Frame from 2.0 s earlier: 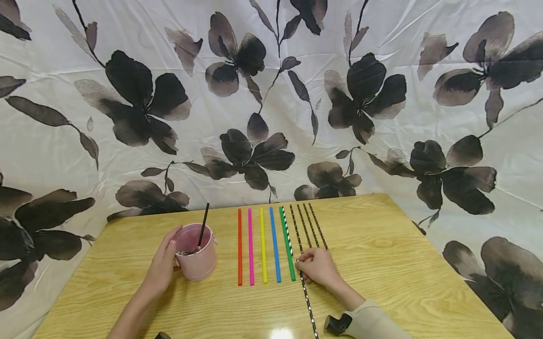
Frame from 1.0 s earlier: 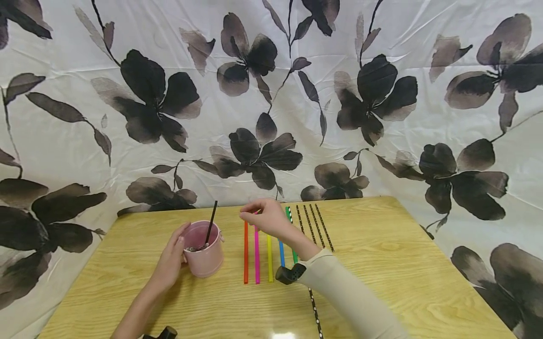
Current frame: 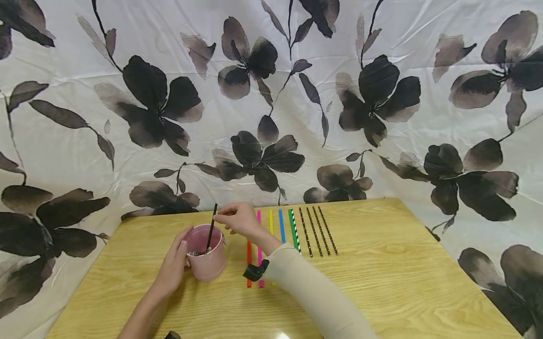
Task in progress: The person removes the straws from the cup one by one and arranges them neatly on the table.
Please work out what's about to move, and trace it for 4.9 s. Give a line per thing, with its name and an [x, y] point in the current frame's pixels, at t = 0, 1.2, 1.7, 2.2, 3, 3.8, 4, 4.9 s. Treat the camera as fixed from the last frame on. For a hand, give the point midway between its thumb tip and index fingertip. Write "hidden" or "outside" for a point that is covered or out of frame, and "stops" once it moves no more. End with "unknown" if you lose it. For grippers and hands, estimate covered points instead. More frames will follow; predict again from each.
plain black straw: [212, 227] [235, 195] [284, 203] [313, 226] [328, 266] [330, 299] [334, 304] [332, 310]
right hand: [209, 216] [232, 171] [275, 165] [297, 189] [305, 230] [304, 256] [307, 260] [306, 267]

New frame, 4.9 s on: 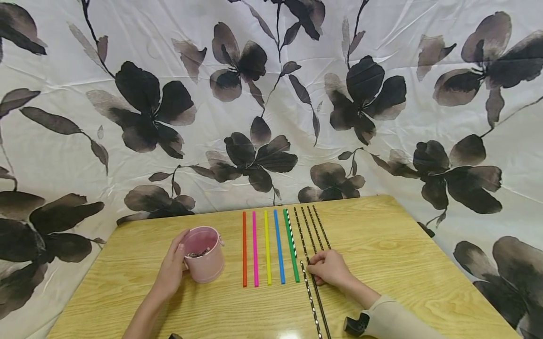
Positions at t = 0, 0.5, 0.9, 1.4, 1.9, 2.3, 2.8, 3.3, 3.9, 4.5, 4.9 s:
black straw with metallic pattern: hidden hidden hidden hidden hidden hidden hidden [198, 255] [204, 251] [212, 243] [230, 231]
right hand: [300, 264] [300, 264] [300, 263] [301, 262] [282, 246] [245, 244] [208, 247] [198, 253] [195, 251] [207, 239] [231, 221]

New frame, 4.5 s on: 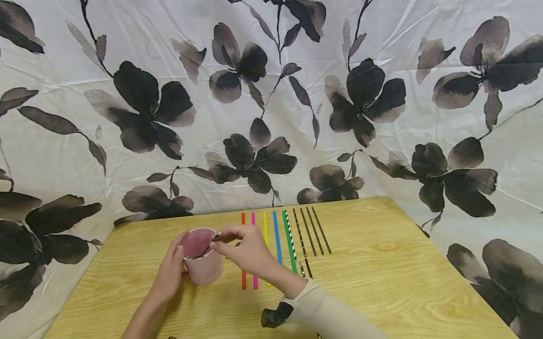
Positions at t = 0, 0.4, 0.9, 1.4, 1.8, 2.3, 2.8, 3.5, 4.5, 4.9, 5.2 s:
black straw with metallic pattern: [211, 245] [229, 233] [267, 240] [306, 253] [324, 272] [332, 285] [335, 295] [332, 299] stops
right hand: [206, 241] [230, 224] [265, 217] [294, 226] [306, 238] [313, 253] [314, 264] [312, 269] stops

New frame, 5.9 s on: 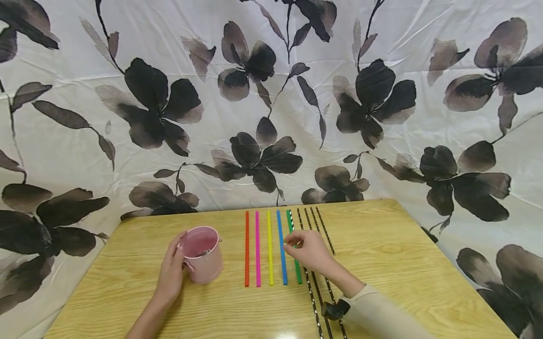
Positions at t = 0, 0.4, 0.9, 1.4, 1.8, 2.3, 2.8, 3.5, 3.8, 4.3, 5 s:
black straw with small dots: [206, 252] [206, 252] [206, 252] [208, 253] [207, 252] [214, 243] [260, 210] [330, 227] [336, 251] [340, 278] [342, 295]
left hand: [178, 238] [178, 238] [179, 239] [179, 242] [184, 233] [193, 226] [188, 229] [187, 230] [186, 233] stops
right hand: [275, 243] [231, 244] [209, 248] [205, 249] [202, 249] [211, 238] [268, 200] [327, 201] [327, 211] [322, 235] [320, 257]

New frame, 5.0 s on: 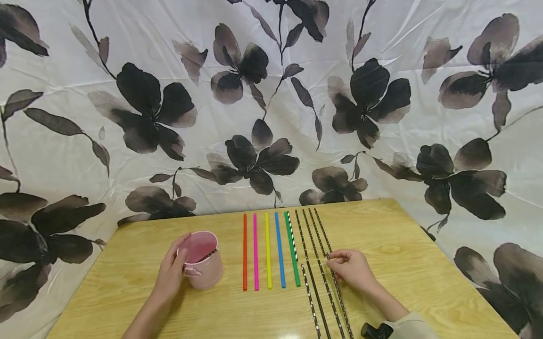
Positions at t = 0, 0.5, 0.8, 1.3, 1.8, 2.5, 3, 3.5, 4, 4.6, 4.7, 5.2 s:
black straw with small dots: [340, 298] [339, 302] [342, 302] [342, 301] [342, 302] [341, 301] [340, 303] [328, 292] stops
right hand: [318, 258] [319, 266] [319, 267] [318, 265] [318, 264] [318, 264] [318, 263] [304, 250] [253, 244] [214, 248] [212, 248] [206, 251]

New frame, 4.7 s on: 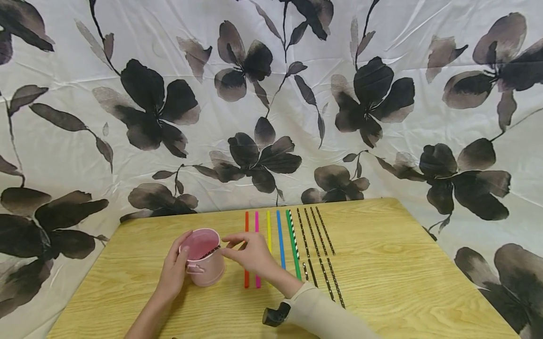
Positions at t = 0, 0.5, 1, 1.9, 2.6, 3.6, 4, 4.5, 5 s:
black straw with metallic pattern: [211, 252] [213, 251] [218, 243] [277, 242] [337, 272] [351, 293] [352, 299] stops
right hand: [214, 245] [209, 248] [215, 237] [267, 210] [314, 230] [327, 258] [327, 262] stops

